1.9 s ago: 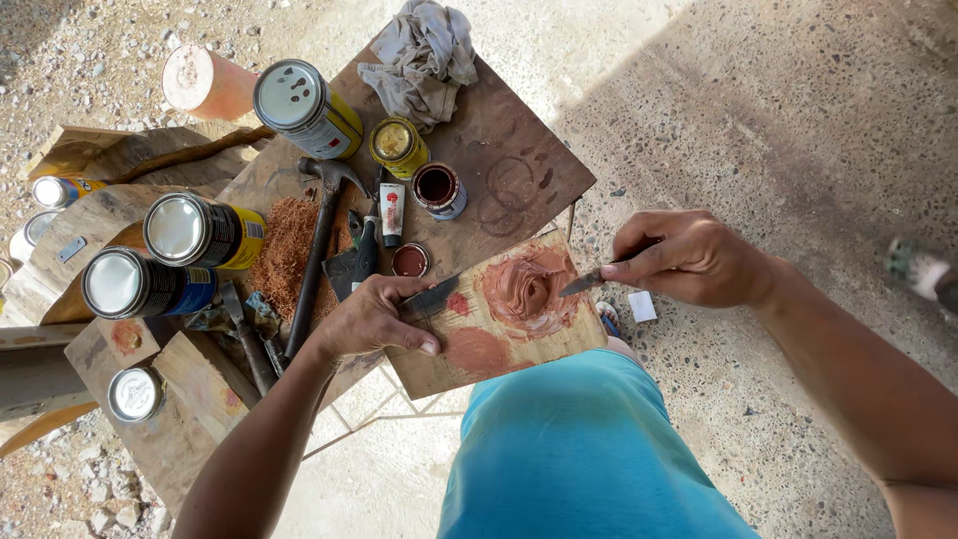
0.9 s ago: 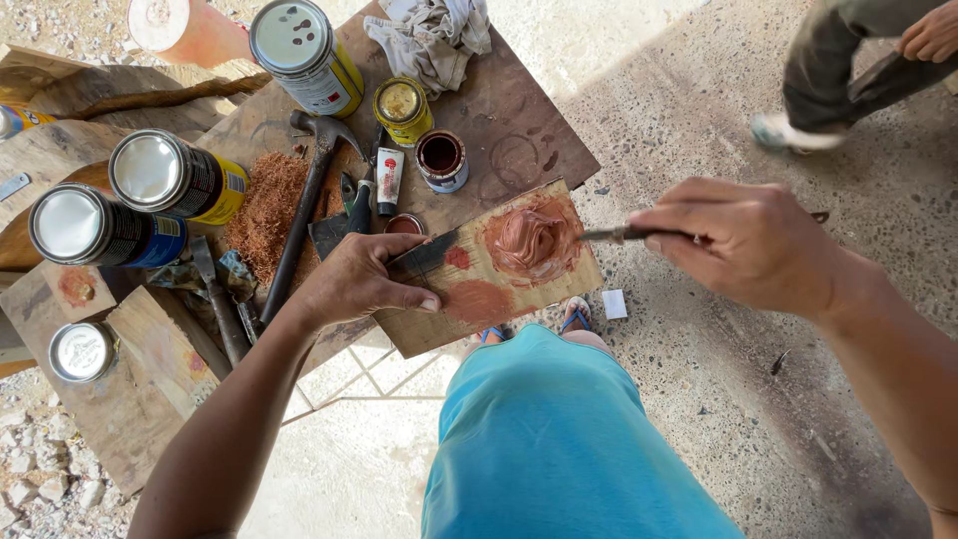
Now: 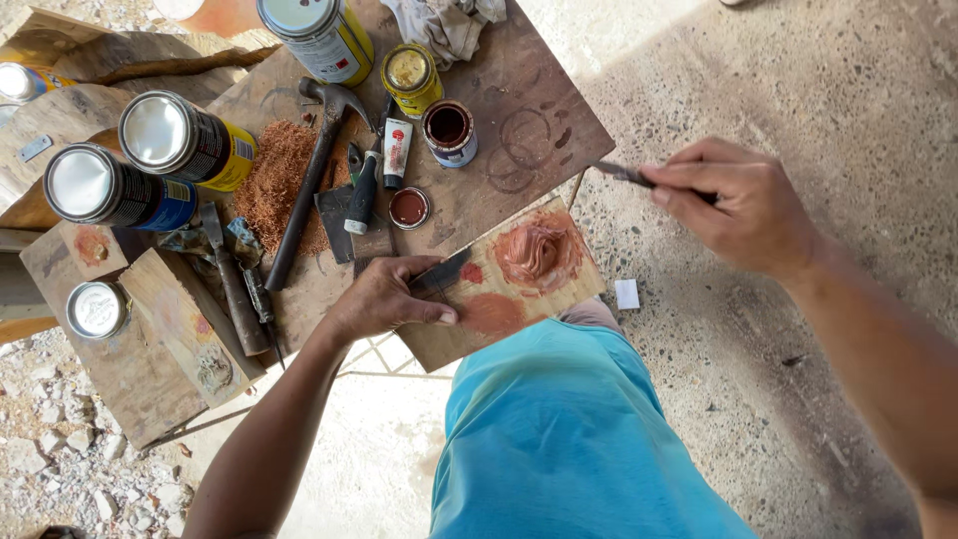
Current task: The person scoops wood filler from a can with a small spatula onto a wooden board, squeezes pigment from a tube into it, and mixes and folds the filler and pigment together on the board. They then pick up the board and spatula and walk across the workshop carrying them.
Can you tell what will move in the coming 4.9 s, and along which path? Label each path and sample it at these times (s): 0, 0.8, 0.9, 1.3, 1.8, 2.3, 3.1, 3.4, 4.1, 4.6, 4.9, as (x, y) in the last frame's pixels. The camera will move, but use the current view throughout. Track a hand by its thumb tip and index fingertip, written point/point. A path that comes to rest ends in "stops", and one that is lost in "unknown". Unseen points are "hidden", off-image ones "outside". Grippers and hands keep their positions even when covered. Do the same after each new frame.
wooden mixing board with filler: (491, 284) (630, 283) (644, 277) (711, 274) (790, 257) (802, 243) (618, 169) (546, 134) stops
small thin metal spatula: (671, 186) (832, 253) (860, 283) (946, 343) outside outside (933, 243) (775, 240) (698, 257) (667, 235) (611, 192)
flat black scraper blade: (440, 274) (596, 246) (621, 233) (712, 218) (776, 197) (784, 191) (579, 184) (504, 145) stops
small round can lid: (409, 207) (409, 207) (409, 207) (409, 207) (409, 207) (409, 207) (409, 207) (409, 207) (447, 180) (467, 107) (469, 112)
left hand: (452, 321)/(445, 263) (637, 295)/(641, 258) (659, 283)/(664, 251) (759, 272)/(765, 250) (828, 248)/(841, 210) (842, 242)/(857, 194) (639, 199)/(612, 193) (539, 176)/(508, 175) (461, 191)/(452, 154) (478, 134)/(461, 114) (482, 137)/(466, 116)
right hand: (655, 202)/(637, 189) (931, 276)/(942, 249) (957, 310)/outside outside outside outside (920, 234)/(938, 209) (773, 237)/(775, 221) (672, 245)/(679, 235) (638, 223)/(649, 216) (611, 182)/(606, 169)

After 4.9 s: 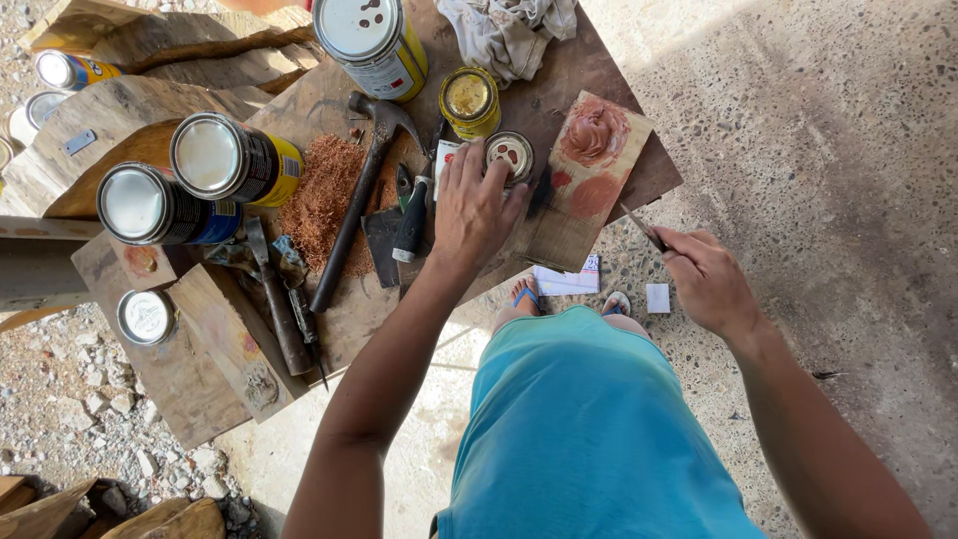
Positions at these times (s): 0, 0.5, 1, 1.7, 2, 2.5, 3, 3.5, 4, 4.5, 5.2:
small thin metal spatula: (659, 243) (541, 228) (552, 240) stops
white pigment tube with red logo: (446, 162) (449, 161) (489, 226) (427, 425) (137, 350) (126, 320) (94, 342) (77, 298) (110, 327) (126, 323) (105, 338)
black tube cap: hidden hidden hidden (332, 387) (261, 380) (187, 372) (140, 367) hidden hidden hidden (143, 364)
left hand: (521, 190)/(506, 168) (463, 193)/(440, 180) (482, 268)/(467, 246) (309, 439)/(321, 437) (215, 443)/(225, 446) (179, 437)/(191, 437) (106, 384)/(134, 352) (170, 396)/(192, 384) (69, 373)/(85, 339) (102, 423)/(120, 406) (73, 415)/(98, 375)
right hand: (664, 251)/(659, 229) (542, 236)/(535, 215) (532, 289)/(521, 263) (343, 527)/(334, 437) (116, 413)/(95, 374) (63, 365)/(70, 335) (47, 387)/(49, 362) (55, 351)/(58, 325) (81, 388)/(62, 355) (71, 366)/(78, 337) (53, 415)/(40, 377)

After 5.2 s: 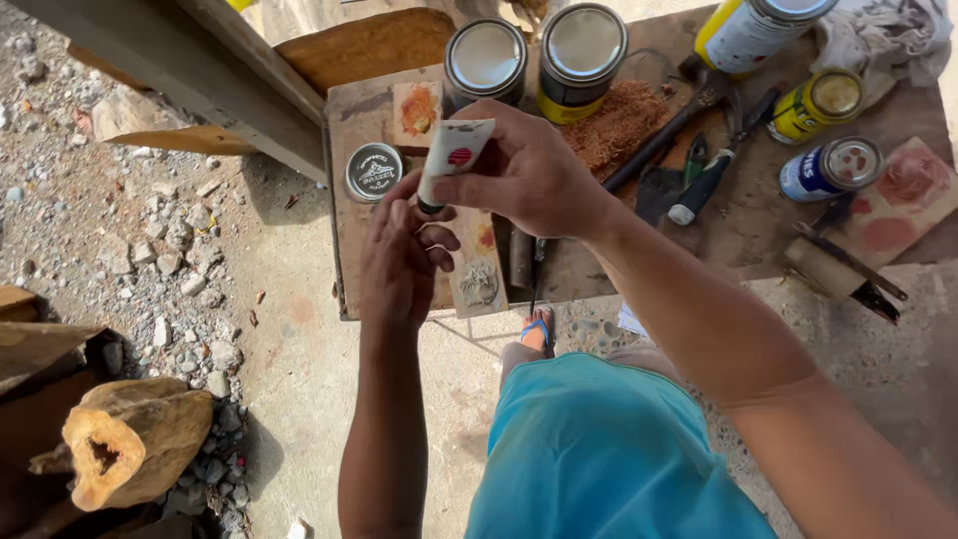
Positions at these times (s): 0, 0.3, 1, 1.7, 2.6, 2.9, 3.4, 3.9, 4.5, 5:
white pigment tube with red logo: (454, 156) (450, 186) (804, 272) outside outside outside outside (937, 215) stops
black tube cap: (428, 204) (528, 226) (742, 275) outside outside outside (893, 238) (828, 267) stops
left hand: (392, 216)/(415, 190) (374, 245)/(382, 240) (745, 291)/(747, 257) outside outside outside (886, 168)/(867, 177) (837, 279)/(832, 264) stops
right hand: (450, 198)/(447, 155) (432, 205)/(451, 185) (787, 277)/(776, 261) outside outside outside (949, 214)/(950, 216) (913, 209)/(918, 208) stops

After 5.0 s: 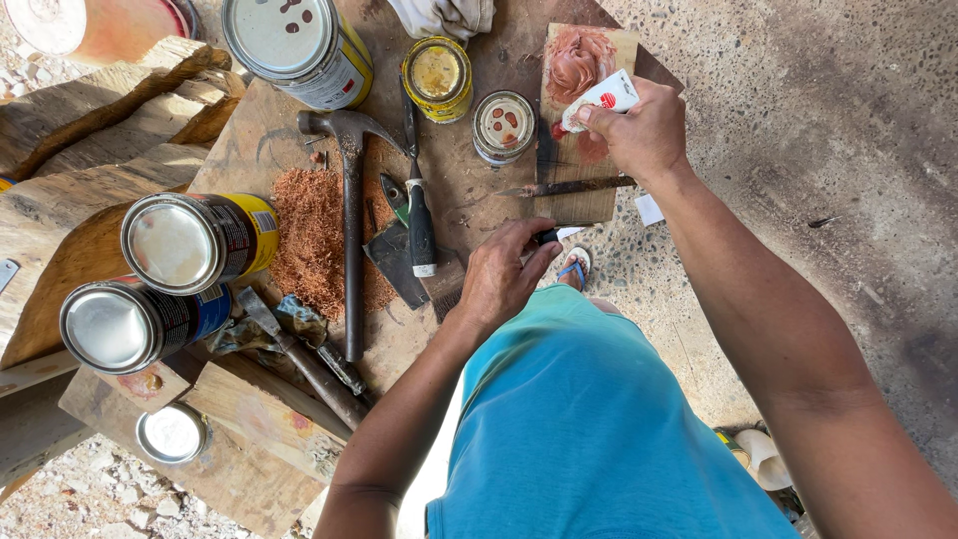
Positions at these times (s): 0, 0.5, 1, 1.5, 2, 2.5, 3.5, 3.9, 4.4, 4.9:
white pigment tube with red logo: (600, 100) (596, 100) (634, 185) (762, 315) (852, 467) (868, 474) (679, 379) (454, 178) (454, 189) (454, 189)
black tube cap: (545, 235) (543, 236) (534, 212) (667, 278) (798, 424) (810, 419) hidden hidden (452, 229) (452, 229)
left hand: (557, 247)/(550, 224) (555, 250)/(548, 225) (533, 227)/(539, 194) (681, 310)/(700, 276) (817, 459)/(863, 444) (831, 446)/(828, 414) (652, 404)/(641, 370) (460, 189)/(433, 190) (499, 247)/(485, 240) (502, 240)/(490, 233)
right hand: (581, 106)/(590, 100) (576, 108)/(589, 102) (617, 198)/(616, 178) (781, 320)/(752, 308) (877, 478)/(855, 432) (877, 511)/(913, 480) (688, 389)/(681, 339) (610, 235)/(610, 224) (583, 207)/(566, 192) (586, 204)/(572, 178)

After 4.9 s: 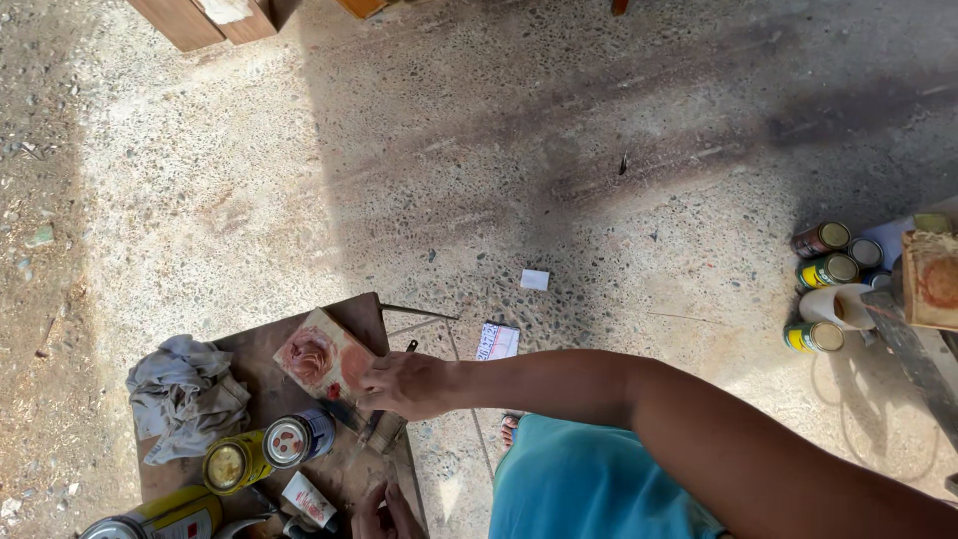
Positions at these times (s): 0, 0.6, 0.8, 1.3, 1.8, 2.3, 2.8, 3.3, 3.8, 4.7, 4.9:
wooden cabinet with star-patterned top: (620, 6) (620, 6) (620, 6) (620, 6) (620, 6) (620, 6) (620, 6) outside outside outside outside
left hand: (386, 477)/(378, 481) (543, 308)/(537, 298) (615, 232)/(608, 233) (650, 211)/(632, 221) outside outside outside outside outside outside outside
right hand: (384, 408)/(361, 406) (744, 353)/(749, 372) (785, 316)/(780, 324) (812, 137)/(804, 140) (883, 95)/(870, 106) outside outside outside outside outside outside

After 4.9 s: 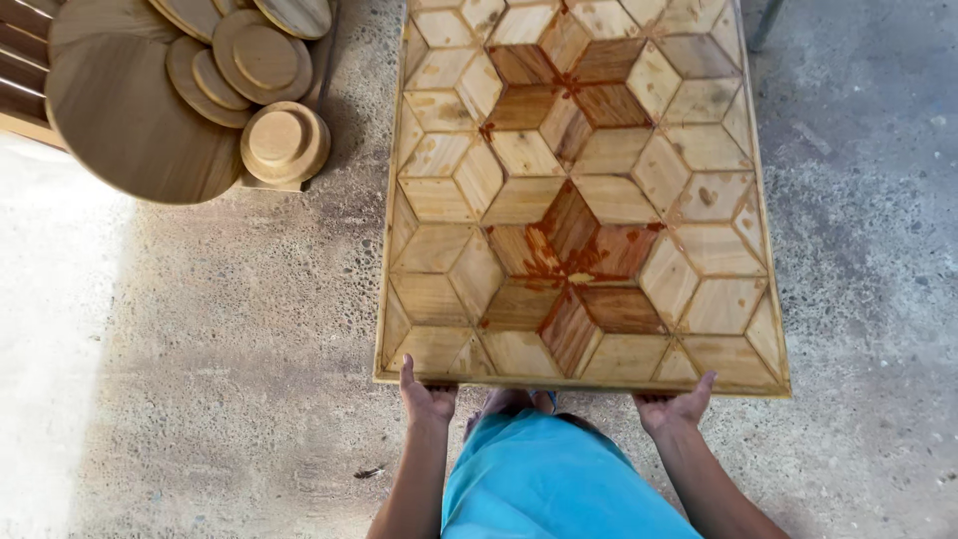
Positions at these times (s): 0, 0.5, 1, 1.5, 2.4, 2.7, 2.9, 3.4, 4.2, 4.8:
wooden cabinet with star-patterned top: (572, 183) (607, 219) (606, 259) (627, 298) (545, 372) stops
left hand: (401, 343)/(425, 344) (409, 426)/(439, 416) (404, 509)/(427, 485) outside/(432, 528) outside outside outside outside outside outside
right hand: (726, 361)/(670, 355) (751, 455)/(676, 418) outside/(671, 501) outside outside outside outside outside outside outside

